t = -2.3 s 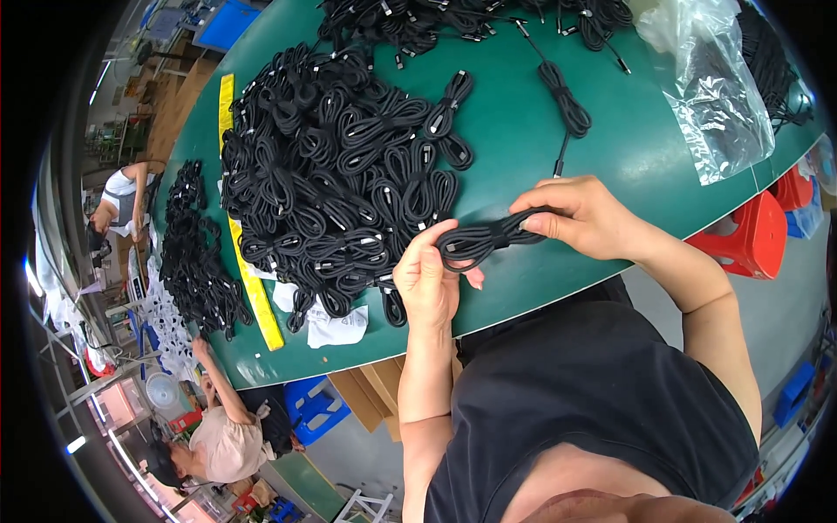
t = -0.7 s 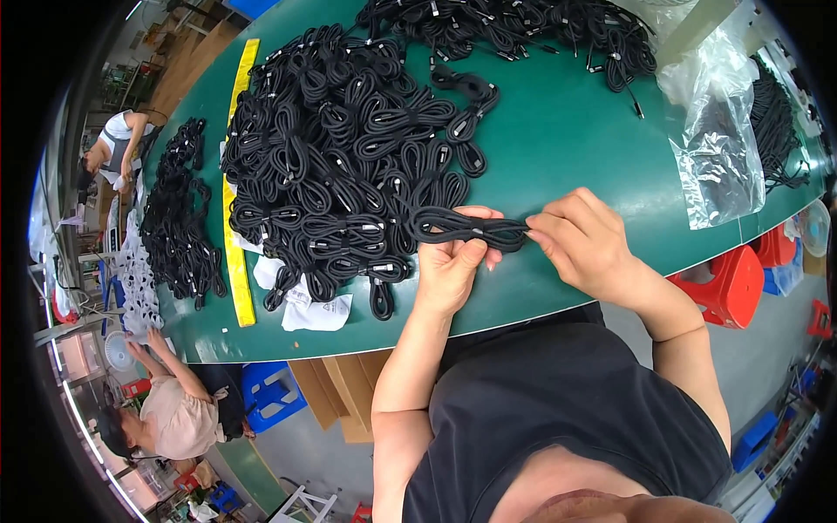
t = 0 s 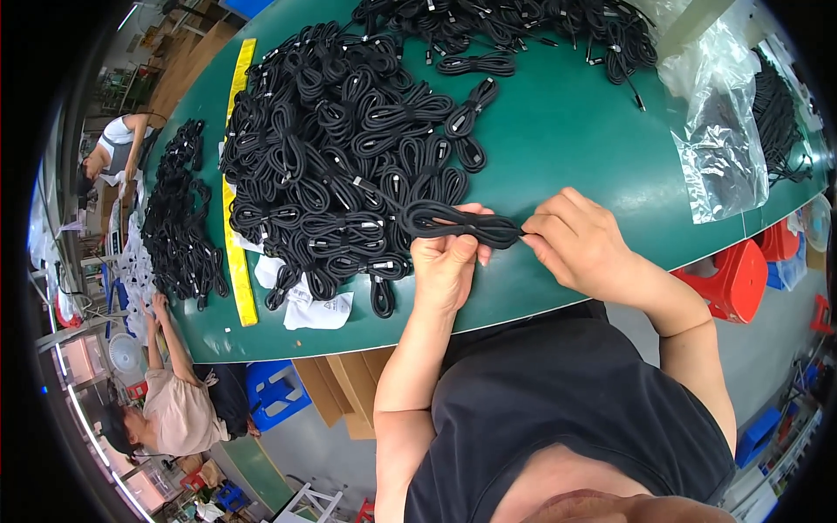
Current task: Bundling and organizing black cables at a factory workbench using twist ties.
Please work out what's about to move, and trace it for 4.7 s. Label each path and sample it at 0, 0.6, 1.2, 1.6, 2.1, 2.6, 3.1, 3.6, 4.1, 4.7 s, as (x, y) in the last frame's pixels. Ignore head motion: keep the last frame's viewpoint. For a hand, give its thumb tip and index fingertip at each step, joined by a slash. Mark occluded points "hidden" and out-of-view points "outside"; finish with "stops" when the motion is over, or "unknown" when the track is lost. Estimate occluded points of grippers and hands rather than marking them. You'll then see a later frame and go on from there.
coiled black cable: (463, 225) (488, 223) (496, 251) (480, 226) (470, 220) (475, 221) (494, 240) (500, 232) (478, 230) (470, 221)
left hand: (470, 240)/(473, 210) (496, 236)/(498, 215) (501, 264)/(500, 236) (467, 249)/(472, 204) (473, 232)/(465, 204) (487, 232)/(478, 206) (482, 247)/(507, 216) (492, 259)/(488, 221) (458, 252)/(443, 213) (459, 224)/(442, 204)
right hand: (537, 243)/(538, 231) (526, 251)/(523, 219) (530, 260)/(520, 234) (533, 242)/(527, 229) (535, 256)/(524, 246) (533, 251)/(516, 234) (529, 213)/(529, 174) (520, 197)/(516, 189) (527, 238)/(515, 201) (530, 247)/(521, 236)

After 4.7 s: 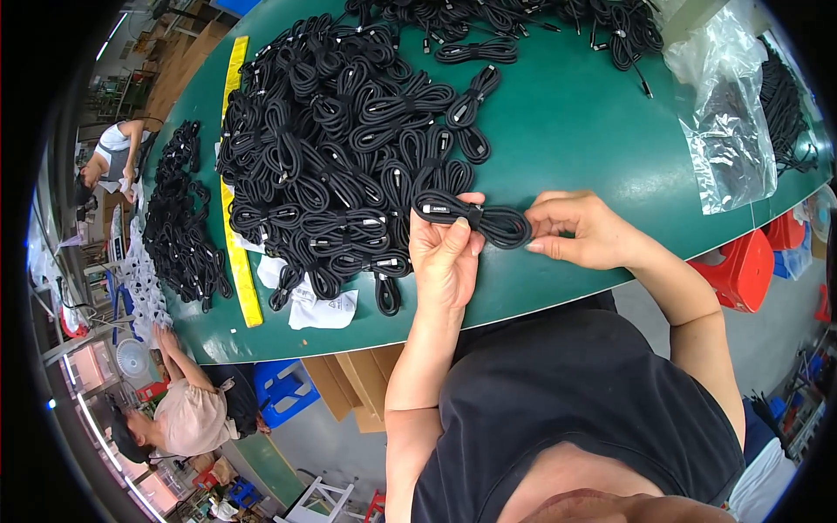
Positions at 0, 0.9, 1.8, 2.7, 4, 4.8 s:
coiled black cable: (473, 217) (495, 231) (503, 222) (508, 230) (482, 139) hidden
left hand: (462, 220)/(444, 200) (498, 236)/(475, 209) (469, 218)/(454, 191) (465, 226)/(465, 202) (449, 145)/(453, 130) (430, 96)/(433, 88)
right hand: (537, 241)/(527, 230) (538, 251)/(523, 247) (532, 225)/(529, 224) (538, 220)/(524, 225) (517, 127)/(520, 111) (460, 42)/(470, 32)

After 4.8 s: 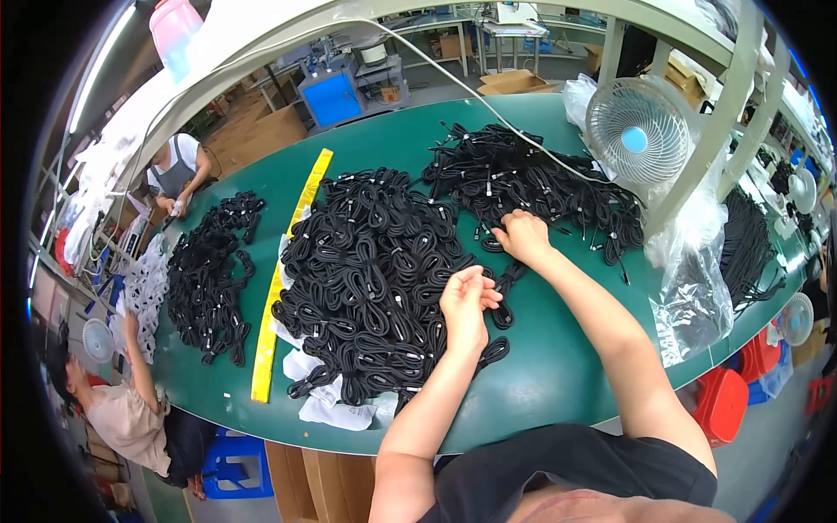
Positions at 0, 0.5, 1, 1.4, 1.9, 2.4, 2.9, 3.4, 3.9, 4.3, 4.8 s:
coiled black cable: hidden (533, 224) (485, 275) (471, 276) (480, 277) (478, 276) (479, 277) (483, 297) (472, 273) (460, 269) (498, 282)
left hand: (477, 275)/(480, 268) (481, 277)/(485, 272) (467, 269)/(486, 253) (464, 275)/(472, 251) (485, 284)/(479, 260) (480, 281)/(477, 259) (484, 284)/(482, 262) (472, 276)/(504, 260) (481, 278)/(485, 263) (459, 270)/(467, 262) (500, 283)/(511, 281)
right hand: (499, 233)/(508, 225) (542, 226)/(542, 231) (526, 317)/(529, 302) (525, 296)/(524, 288) (517, 301)/(518, 295) (511, 297)/(513, 290) (510, 302)/(510, 290) (523, 290)/(510, 265) (513, 287)/(521, 283) (519, 288)/(523, 279) (523, 278)/(530, 250)

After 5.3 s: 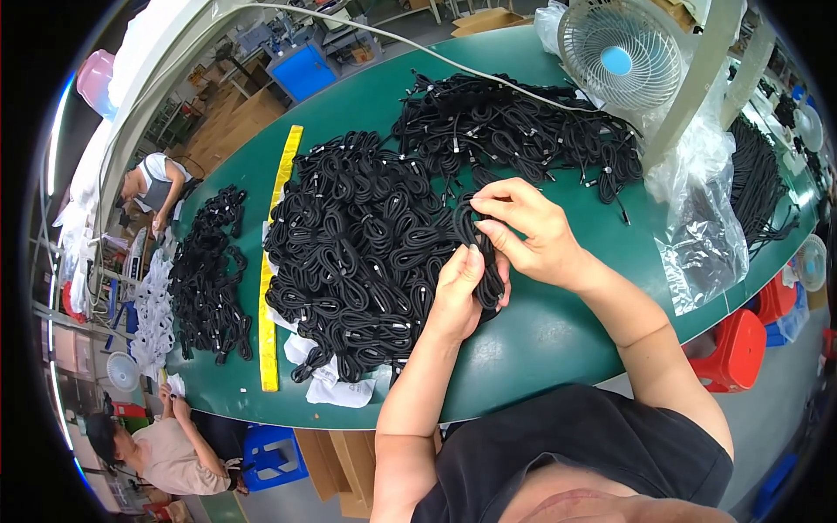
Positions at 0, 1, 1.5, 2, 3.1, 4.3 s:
coiled black cable: (480, 251) (501, 249) (487, 237) (483, 232) (425, 208) hidden
left hand: (475, 248)/(501, 252) (505, 264)/(513, 245) (484, 255)/(475, 222) (459, 243)/(465, 222) (415, 231)/(411, 217) (467, 247)/(476, 216)
right hand: (487, 229)/(480, 208) (517, 192)/(502, 167) (517, 206)/(502, 191) (504, 180)/(484, 188) (582, 169)/(582, 170) (502, 264)/(506, 253)

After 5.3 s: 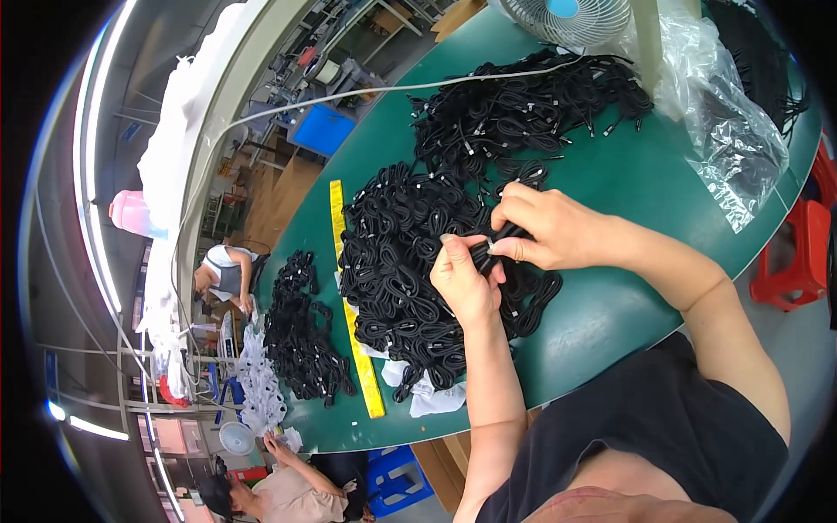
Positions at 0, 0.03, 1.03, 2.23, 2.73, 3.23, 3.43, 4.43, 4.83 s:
coiled black cable: (490, 246) (487, 245) (462, 235) (489, 227) (515, 216) (509, 224) (522, 216) hidden hidden
coiled black cable: hidden hidden hidden hidden hidden hidden hidden (477, 214) (458, 228)
left hand: (439, 238)/(478, 239) (435, 240)/(475, 239) (468, 243)/(455, 217) (493, 231)/(485, 201) (520, 233)/(499, 206) (494, 243)/(488, 226) (498, 224)/(507, 212) (460, 219)/(492, 205) (453, 229)/(445, 205)
right hand: (501, 249)/(502, 220) (500, 250)/(499, 221) (517, 239)/(519, 229) (522, 246)/(515, 234) (537, 188)/(516, 165) (510, 173)/(522, 198) (511, 164)/(511, 180) (496, 205)/(497, 206) (508, 245)/(503, 235)

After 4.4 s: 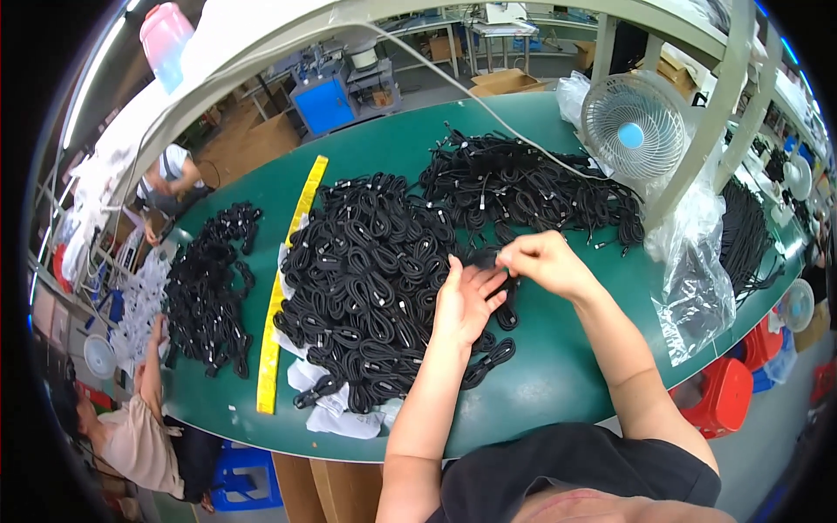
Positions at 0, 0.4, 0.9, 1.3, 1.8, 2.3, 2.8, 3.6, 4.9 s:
coiled black cable: (481, 260) (470, 264) (483, 264) (490, 265) (488, 269) (486, 269) (503, 269) (510, 289) (470, 269)
left hand: (457, 256)/(487, 259) (467, 263)/(463, 237) (477, 278)/(492, 259) (483, 277)/(496, 257) (483, 274)/(493, 257) (480, 272)/(489, 252) (492, 275)/(510, 261) (496, 270)/(510, 288) (474, 275)/(468, 248)
right hand: (505, 260)/(500, 262) (509, 299)/(510, 289) (504, 295)/(513, 291) (511, 296)/(521, 294) (503, 299)/(509, 300) (512, 295)/(520, 294) (513, 294)/(522, 293) (545, 266)/(534, 249) (516, 288)/(518, 274)

